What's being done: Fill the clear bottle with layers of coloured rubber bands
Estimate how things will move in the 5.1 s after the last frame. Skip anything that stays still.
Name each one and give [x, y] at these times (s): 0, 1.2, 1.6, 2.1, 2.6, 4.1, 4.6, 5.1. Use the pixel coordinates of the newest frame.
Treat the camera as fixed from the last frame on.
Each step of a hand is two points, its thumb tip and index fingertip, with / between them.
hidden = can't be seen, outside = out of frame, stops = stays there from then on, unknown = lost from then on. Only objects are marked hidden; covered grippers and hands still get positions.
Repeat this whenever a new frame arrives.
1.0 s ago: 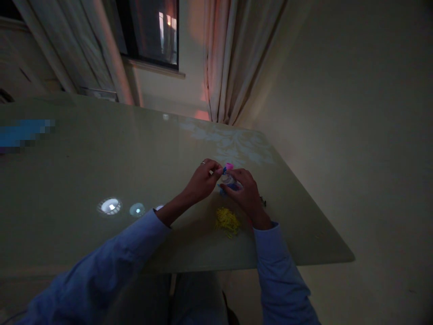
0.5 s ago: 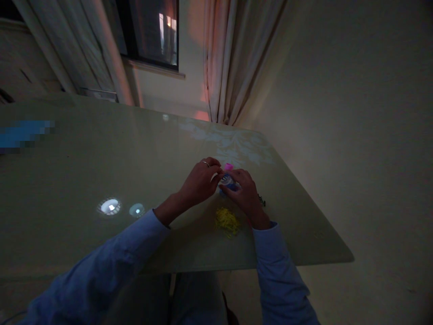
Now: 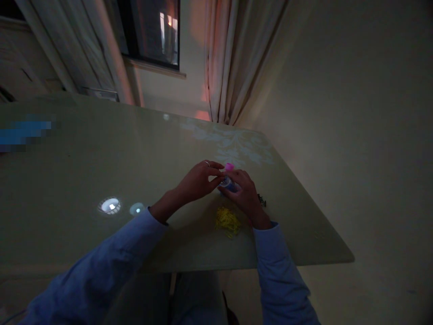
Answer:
small clear bottle: [229, 184] [232, 181] [231, 180] [230, 179] [215, 165] [214, 163] [217, 171] [217, 174]
bunch of blue rubber bands: hidden hidden hidden hidden hidden [230, 180] [237, 167] [231, 172]
left hand: [221, 178]/[227, 177] [226, 178]/[228, 165] [227, 174]/[228, 169] [231, 189]/[231, 180] [218, 172]/[215, 163] [216, 171]/[212, 161] [213, 176]/[214, 167] [212, 179]/[216, 170]
right hand: [219, 187]/[220, 174] [226, 180]/[230, 168] [229, 178]/[233, 166] [228, 178]/[231, 167] [235, 178]/[234, 172] [234, 180]/[231, 182] [239, 169]/[236, 171] [235, 173]/[230, 171]

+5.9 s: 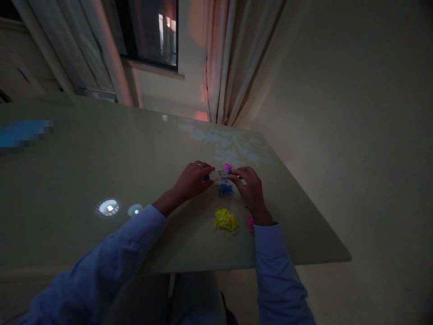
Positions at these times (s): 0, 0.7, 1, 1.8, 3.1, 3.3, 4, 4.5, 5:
small clear bottle: [216, 175] [222, 175] [227, 177] [233, 178] [249, 178] stops
left hand: [211, 180]/[215, 172] [224, 179]/[225, 172] [228, 184]/[228, 177] [226, 182]/[224, 172] [220, 189]/[221, 186] [219, 193]/[221, 185] [222, 195]/[219, 188] [221, 189]/[220, 189] [219, 185]/[217, 185]
right hand: [229, 174]/[228, 174] [233, 173]/[237, 162] [230, 176]/[234, 160] [234, 172]/[238, 164] [248, 167]/[254, 163] stops

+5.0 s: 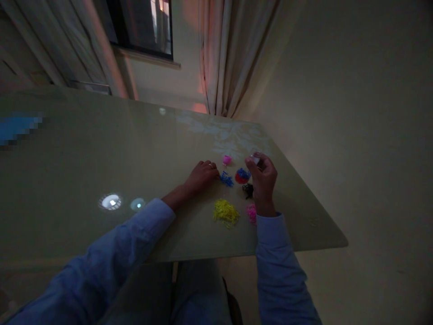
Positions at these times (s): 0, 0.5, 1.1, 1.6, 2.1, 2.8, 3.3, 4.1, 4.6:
small clear bottle: [248, 170] [247, 169] [247, 169] [241, 170] [234, 170] [230, 172] stops
bunch of blue rubber bands: hidden [221, 174] [220, 170] [219, 160] [220, 154] [222, 165] hidden hidden hidden
left hand: [218, 177]/[217, 177] [220, 176]/[219, 177] [219, 168]/[215, 172] [220, 160]/[216, 167] [220, 154]/[216, 161] [219, 163]/[217, 166] [222, 170]/[221, 172] [226, 160]/[229, 169] [218, 148]/[222, 155]
right hand: [247, 158]/[253, 154] [247, 158]/[252, 154] [246, 158]/[251, 155] [236, 163]/[242, 155] [228, 170]/[231, 158] [221, 177]/[222, 162] [219, 179]/[219, 165] [219, 178]/[221, 164] [224, 174]/[227, 160]

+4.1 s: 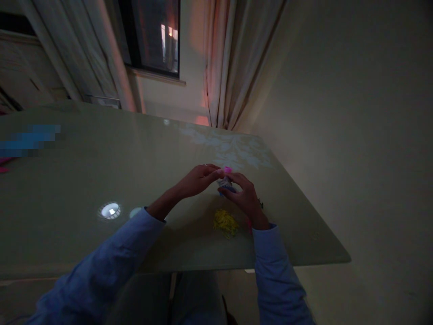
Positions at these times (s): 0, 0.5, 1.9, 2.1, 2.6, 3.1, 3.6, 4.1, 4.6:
small clear bottle: [227, 185] [228, 183] [222, 174] [214, 168] [213, 169] [213, 171] [207, 181] [206, 183] [207, 186]
bunch of blue rubber bands: hidden hidden hidden hidden hidden [229, 190] [229, 189] [230, 180] [220, 187]
left hand: [225, 172]/[228, 180] [218, 160]/[222, 167] [224, 184]/[222, 175] [218, 178]/[214, 169] [214, 179]/[211, 169] [215, 181]/[212, 170] [204, 191]/[203, 180] stops
right hand: [218, 189]/[221, 175] [223, 184]/[227, 171] [236, 173]/[237, 165] [233, 179]/[234, 175] [231, 196]/[231, 191] [231, 192]/[230, 193] [230, 189]/[232, 192] [230, 182]/[231, 186] [221, 189]/[222, 190]

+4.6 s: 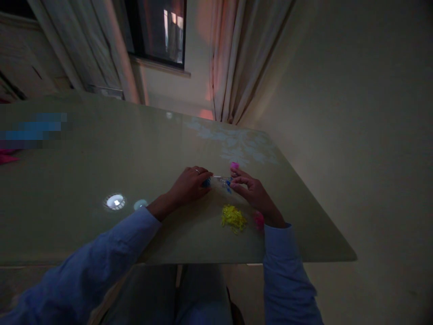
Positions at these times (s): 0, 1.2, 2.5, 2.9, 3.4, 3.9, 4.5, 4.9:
small clear bottle: [214, 181] [221, 182] [254, 174] [254, 174] [253, 176] [253, 175] [248, 176] [240, 177]
bunch of blue rubber bands: hidden hidden hidden hidden hidden [231, 182] [223, 162] [224, 162]
left hand: [208, 187]/[213, 176] [226, 192]/[227, 182] [217, 188]/[221, 178] [223, 186]/[230, 185] [226, 184]/[230, 187] [229, 182]/[231, 185] [224, 163]/[220, 169] [224, 161]/[221, 170]
right hand: [230, 185]/[230, 186] [232, 182]/[230, 172] [257, 168]/[262, 162] [256, 167]/[261, 162] [254, 168]/[260, 163] [254, 168]/[260, 164] [245, 172]/[251, 164] [236, 178]/[238, 167]

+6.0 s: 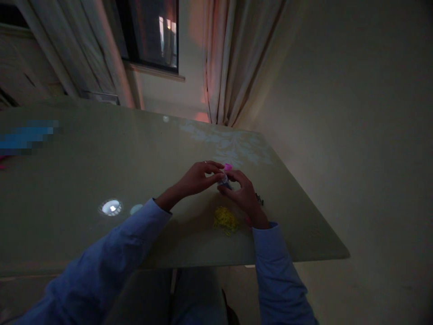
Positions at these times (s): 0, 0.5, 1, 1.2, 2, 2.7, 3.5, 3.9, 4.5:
small clear bottle: [225, 182] [223, 184] [231, 179] [232, 179] [220, 170] [205, 172] [208, 174] [209, 177] [211, 179]
bunch of blue rubber bands: hidden hidden hidden hidden hidden [229, 186] [232, 183] [233, 179] [229, 172]
left hand: [224, 176]/[227, 177] [225, 165]/[229, 170] [226, 172]/[226, 172] [229, 190]/[227, 169] [221, 179]/[220, 171] [208, 180]/[205, 171] [210, 183]/[207, 172] [208, 184]/[208, 174] [207, 186]/[208, 175]
right hand: [219, 186]/[221, 174] [219, 186]/[222, 175] [229, 177]/[232, 167] [231, 175]/[235, 166] [236, 173]/[239, 167] [232, 189]/[229, 188] [237, 183]/[233, 185] [237, 180]/[233, 182] [232, 171]/[231, 173]

